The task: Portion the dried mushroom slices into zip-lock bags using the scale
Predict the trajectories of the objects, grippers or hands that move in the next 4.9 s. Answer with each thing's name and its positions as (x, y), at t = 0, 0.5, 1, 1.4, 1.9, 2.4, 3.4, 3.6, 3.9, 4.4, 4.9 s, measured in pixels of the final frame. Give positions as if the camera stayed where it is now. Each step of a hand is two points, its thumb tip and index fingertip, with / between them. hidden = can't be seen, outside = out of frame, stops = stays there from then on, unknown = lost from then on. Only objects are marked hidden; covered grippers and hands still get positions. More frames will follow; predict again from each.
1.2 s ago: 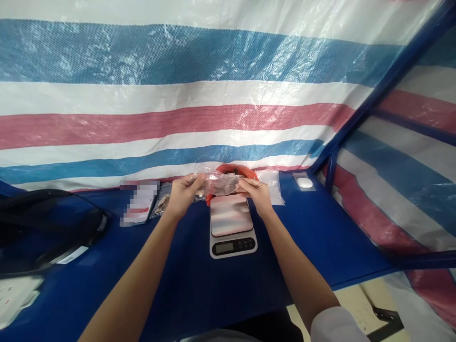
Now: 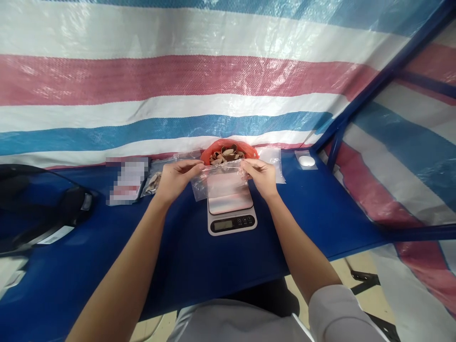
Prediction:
clear zip-lock bag: (219, 181) (230, 177) (262, 174) (274, 166) (267, 163) stops
left hand: (207, 165)/(205, 164) (240, 162)/(234, 172) (258, 156)/(258, 162) (269, 169)/(272, 170) (271, 182)/(269, 179) (271, 179)/(268, 178) (266, 177)/(260, 177) (239, 178)/(236, 176) (202, 190)/(201, 182) (201, 199)/(200, 185) (201, 199)/(200, 188)
right hand: (242, 162)/(239, 162) (250, 161)/(248, 160) (275, 156)/(272, 155) (283, 148)/(281, 149) (271, 148)/(269, 146) (265, 157)/(259, 155) (269, 162)/(261, 157) (261, 182)/(254, 177) (255, 193)/(249, 185) stops

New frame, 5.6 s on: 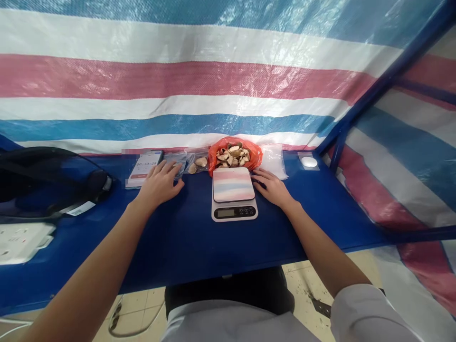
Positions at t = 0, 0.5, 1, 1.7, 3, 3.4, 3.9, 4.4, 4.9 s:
clear zip-lock bag: (175, 161) (175, 163) (173, 161) (219, 164) (215, 174) stops
left hand: (180, 179)/(182, 165) (179, 176)/(186, 168) (176, 169)/(180, 163) (209, 165)/(208, 159) (221, 157)/(219, 168) (224, 150)/(221, 159) (229, 153)/(226, 160) (229, 158)/(225, 164) (220, 160)/(218, 165)
right hand: (254, 183)/(249, 177) (254, 183)/(249, 177) (257, 181)/(251, 177) (237, 160)/(234, 151) (221, 162)/(221, 157) (223, 151)/(221, 152) (224, 161)/(223, 162) (228, 163)/(227, 166) (234, 157)/(232, 161)

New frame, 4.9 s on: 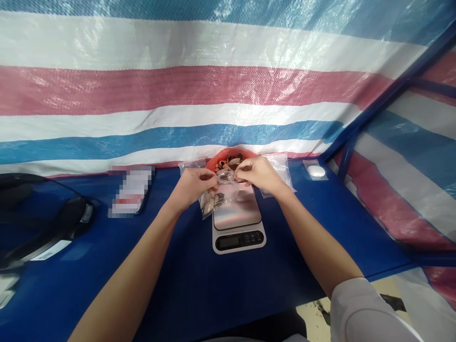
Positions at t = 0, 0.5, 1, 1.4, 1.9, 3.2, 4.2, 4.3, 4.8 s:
clear zip-lock bag: (218, 192) (221, 192) (221, 192) (222, 188) (225, 183) (226, 179) (227, 162) (224, 158) (222, 153)
left hand: (222, 179)/(219, 185) (228, 178)/(225, 186) (230, 179)/(225, 186) (217, 181)/(213, 184) (231, 188)/(228, 166) (234, 187)/(231, 167) (222, 169)/(217, 160) (221, 165)/(214, 154) (222, 150)/(211, 144)
right hand: (237, 175)/(236, 179) (230, 178)/(229, 183) (229, 185)/(229, 188) (242, 181)/(242, 184) (241, 180)/(241, 183) (231, 178)/(229, 183) (236, 147)/(233, 146) (236, 147)/(234, 146) (243, 147)/(241, 148)

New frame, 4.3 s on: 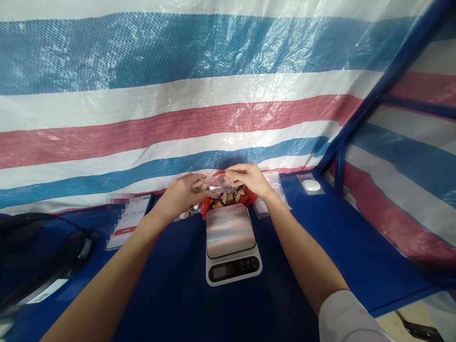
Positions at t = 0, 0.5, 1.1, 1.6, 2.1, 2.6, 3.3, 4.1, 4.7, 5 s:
clear zip-lock bag: (215, 184) (213, 179) (219, 174) (221, 174) (220, 170) (224, 171) (216, 172) (223, 171) (222, 170) (217, 170)
left hand: (213, 192)/(207, 180) (212, 178)/(203, 171) (221, 162)/(214, 163) (216, 170)/(210, 168) (216, 158)/(211, 161) (222, 166)/(215, 167) (213, 158)/(208, 161) (220, 164)/(213, 168) (220, 156)/(214, 159) (213, 155)/(208, 159)
right hand: (225, 174)/(224, 172) (233, 172)/(232, 172) (236, 181)/(233, 182) (240, 181)/(238, 186) (236, 175)/(236, 178) (242, 178)/(241, 178) (232, 179)/(231, 183) (243, 175)/(240, 177) (238, 177)/(236, 177) (234, 177)/(233, 179)

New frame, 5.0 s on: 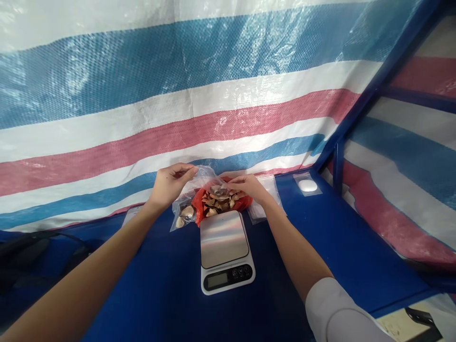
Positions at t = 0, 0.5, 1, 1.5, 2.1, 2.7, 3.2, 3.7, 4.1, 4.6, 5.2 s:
clear zip-lock bag: (207, 181) (204, 185) (198, 185) (198, 187) (196, 188) (193, 186) (194, 207) (215, 218) (215, 225) (215, 230) (250, 216)
left hand: (200, 169)/(197, 171) (198, 174)/(195, 177) (191, 176)/(189, 180) (190, 180)/(187, 180) (191, 178)/(190, 179) (179, 180)/(180, 181) (176, 203)/(178, 202) (192, 215)/(196, 215) (189, 221)/(194, 222) (211, 224)/(212, 224) (245, 205)/(247, 207)
right hand: (226, 186)/(225, 187) (221, 190)/(221, 191) (219, 189)/(218, 191) (222, 187)/(221, 188) (218, 188)/(218, 189) (217, 188)/(217, 188) (213, 196)/(215, 194) (231, 213)/(232, 206) (232, 216)/(235, 209) (227, 222)/(228, 213) (260, 198)/(258, 190)

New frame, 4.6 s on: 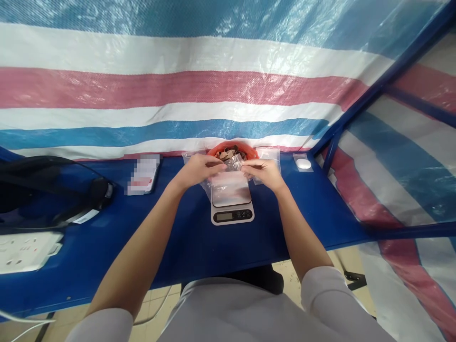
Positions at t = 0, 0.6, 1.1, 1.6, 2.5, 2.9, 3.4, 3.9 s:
clear zip-lock bag: (227, 177) (256, 172) (271, 162) (268, 163) stops
left hand: (227, 168)/(225, 171) (258, 157)/(256, 162) (265, 164)/(266, 162) (272, 180)/(272, 177) (272, 185)/(268, 177) (273, 184)/(269, 176) (254, 177)/(254, 171) (204, 189)/(205, 180)
right hand: (241, 169)/(240, 165) (268, 157)/(265, 154) (278, 144)/(276, 144) (270, 151)/(267, 150) (259, 161)/(253, 159) (261, 158)/(254, 155) (267, 170)/(260, 166) (254, 190)/(248, 184)

